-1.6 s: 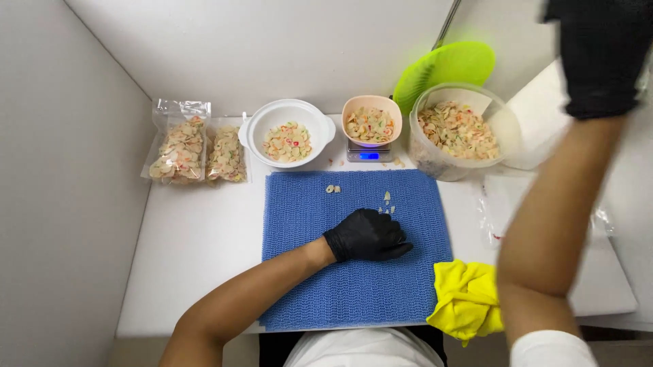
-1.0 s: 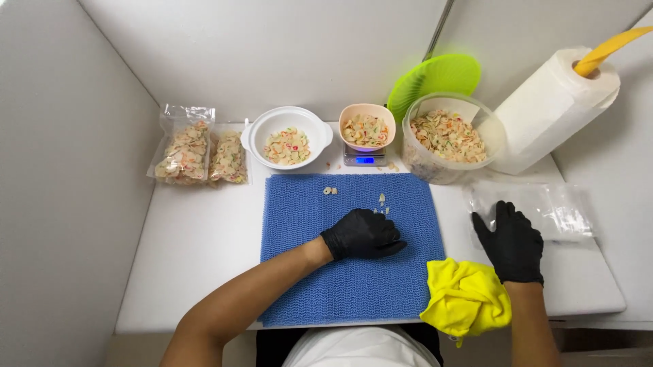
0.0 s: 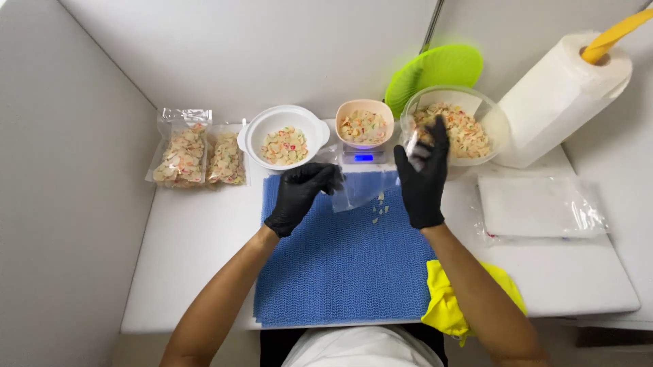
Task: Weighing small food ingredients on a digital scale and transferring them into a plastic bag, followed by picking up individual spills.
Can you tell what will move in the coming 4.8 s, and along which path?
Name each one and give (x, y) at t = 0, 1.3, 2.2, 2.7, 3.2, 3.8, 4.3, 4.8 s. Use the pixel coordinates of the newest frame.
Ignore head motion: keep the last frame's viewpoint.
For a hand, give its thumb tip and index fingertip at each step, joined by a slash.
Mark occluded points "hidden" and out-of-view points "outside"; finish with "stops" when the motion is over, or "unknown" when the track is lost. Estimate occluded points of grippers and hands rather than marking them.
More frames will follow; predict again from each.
small clear plastic bag: (375, 171) (343, 183) (351, 195) (344, 209) (350, 181) (407, 185) (403, 188) (421, 182)
left hand: (336, 169)/(338, 168) (339, 203)/(327, 198) (354, 221)/(347, 150) (341, 236)/(356, 183) (354, 206)/(353, 165) (347, 174)/(345, 162) (353, 158)/(343, 154) (373, 146)/(356, 138)
right hand: (398, 148)/(438, 121) (362, 209)/(359, 211) (361, 196)/(345, 192) (330, 255)/(330, 217) (370, 207)/(423, 163) (449, 151)/(467, 130) (432, 155)/(451, 130) (443, 162)/(475, 115)

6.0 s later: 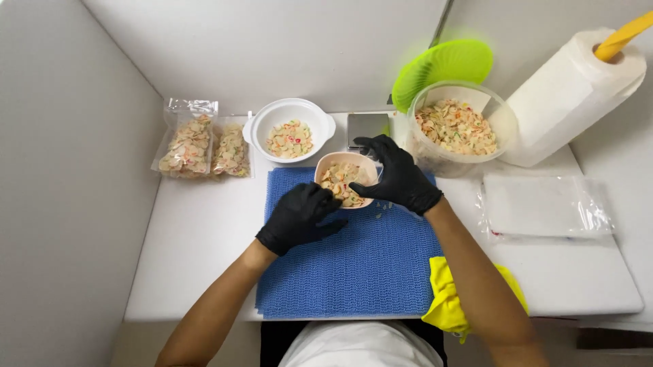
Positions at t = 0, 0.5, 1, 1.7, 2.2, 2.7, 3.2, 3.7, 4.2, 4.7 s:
small clear plastic bag: (380, 175) (379, 173) (371, 172) (379, 133) (371, 133) (370, 142) (395, 184) (394, 185) stops
left hand: (345, 221)/(337, 205) (344, 193)/(337, 173) (342, 178)/(332, 166) (423, 280)/(418, 286) (437, 286)/(424, 264) (329, 171)/(329, 156) (343, 185)/(336, 173) (352, 163)/(352, 154) (341, 184)/(335, 179) (350, 153)/(352, 135)
right hand: (347, 189)/(353, 139) (358, 194)/(371, 135) (348, 192)/(361, 140) (347, 144)/(362, 98) (345, 155)/(355, 101) (348, 159)/(359, 107) (350, 192)/(361, 140) (348, 190)/(359, 144) (352, 187)/(361, 142) (354, 189)/(362, 141)

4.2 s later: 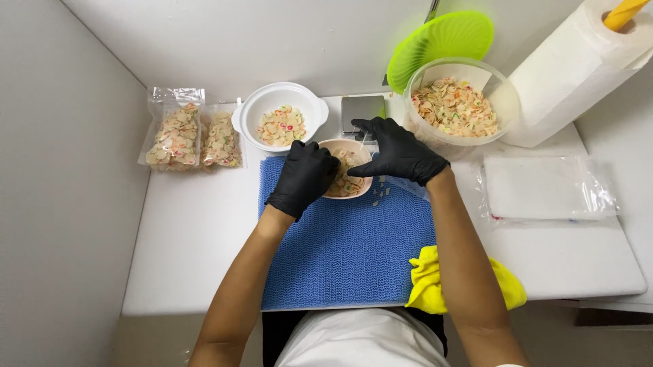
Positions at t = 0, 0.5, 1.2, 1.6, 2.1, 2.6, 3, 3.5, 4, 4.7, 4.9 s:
small clear plastic bag: (393, 173) (394, 177) (396, 177) (396, 174) (397, 175) (390, 145) (383, 155) (387, 166) (395, 173) stops
left hand: (337, 172)/(331, 167) (345, 141)/(345, 121) (341, 147)/(337, 141) (344, 168)/(341, 154) (339, 164)/(339, 157) (349, 174)/(347, 159) (344, 167)/(344, 160) (337, 142)/(341, 122) (346, 168)/(344, 166) (351, 175)/(348, 166) (341, 160)/(342, 155)
right hand: (348, 175)/(356, 128) (350, 178)/(357, 126) (352, 176)/(359, 124) (354, 172)/(359, 118) (354, 173)/(358, 118) (353, 152)/(362, 99) (356, 178)/(357, 121) (354, 175)/(357, 119) stops

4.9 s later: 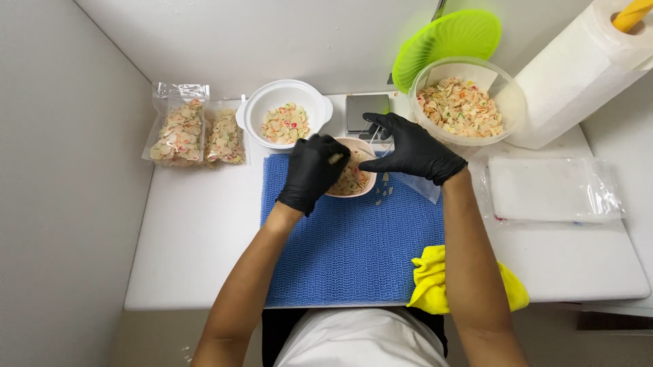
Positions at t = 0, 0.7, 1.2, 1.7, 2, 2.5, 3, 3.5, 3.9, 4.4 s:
small clear plastic bag: (400, 173) (388, 150) (387, 161) (378, 152) (375, 151) (378, 147) (378, 151) (377, 153) (378, 152) (382, 148)
left hand: (345, 159)/(346, 154) (355, 174)/(350, 163) (350, 154)/(345, 153) (348, 137)/(345, 132) (345, 135)/(344, 113) (345, 160)/(350, 149) (355, 136)/(356, 120) (343, 167)/(344, 162) (339, 143)/(339, 137) (346, 173)/(343, 163)
right hand: (358, 171)/(365, 118) (357, 162)/(365, 97) (350, 169)/(357, 114) (354, 163)/(364, 114) (355, 162)/(366, 110) (356, 162)/(369, 111) (354, 163)/(366, 115) (353, 168)/(362, 116) (357, 170)/(365, 118) (361, 164)/(372, 115)

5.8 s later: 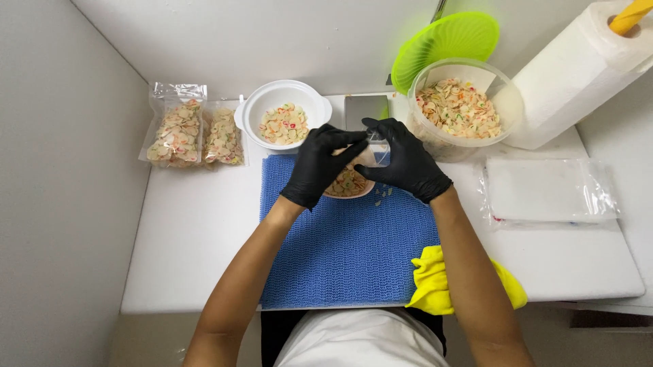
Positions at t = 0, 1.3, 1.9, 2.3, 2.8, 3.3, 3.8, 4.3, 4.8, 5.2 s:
left hand: (366, 146)/(366, 136) (354, 171)/(349, 154) (354, 140)/(354, 125) (354, 178)/(354, 165) (341, 142)/(336, 133) (355, 180)/(349, 164) (337, 153)/(332, 151) (343, 176)/(342, 160) (338, 160)/(337, 155) (341, 161)/(338, 146)

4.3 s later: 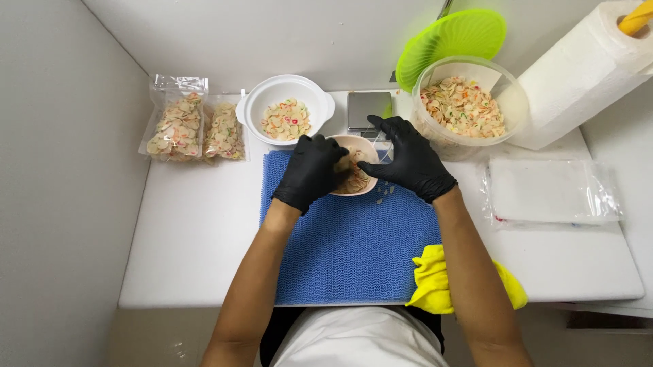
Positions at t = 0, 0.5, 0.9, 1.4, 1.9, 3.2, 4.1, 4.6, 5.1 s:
left hand: (345, 173)/(345, 157) (341, 157)/(340, 152) (344, 158)/(342, 143) (339, 158)/(339, 154) (340, 144)/(355, 121) (348, 170)/(350, 162) (355, 174)/(358, 154) (344, 137)/(345, 127) (360, 178)/(359, 163)

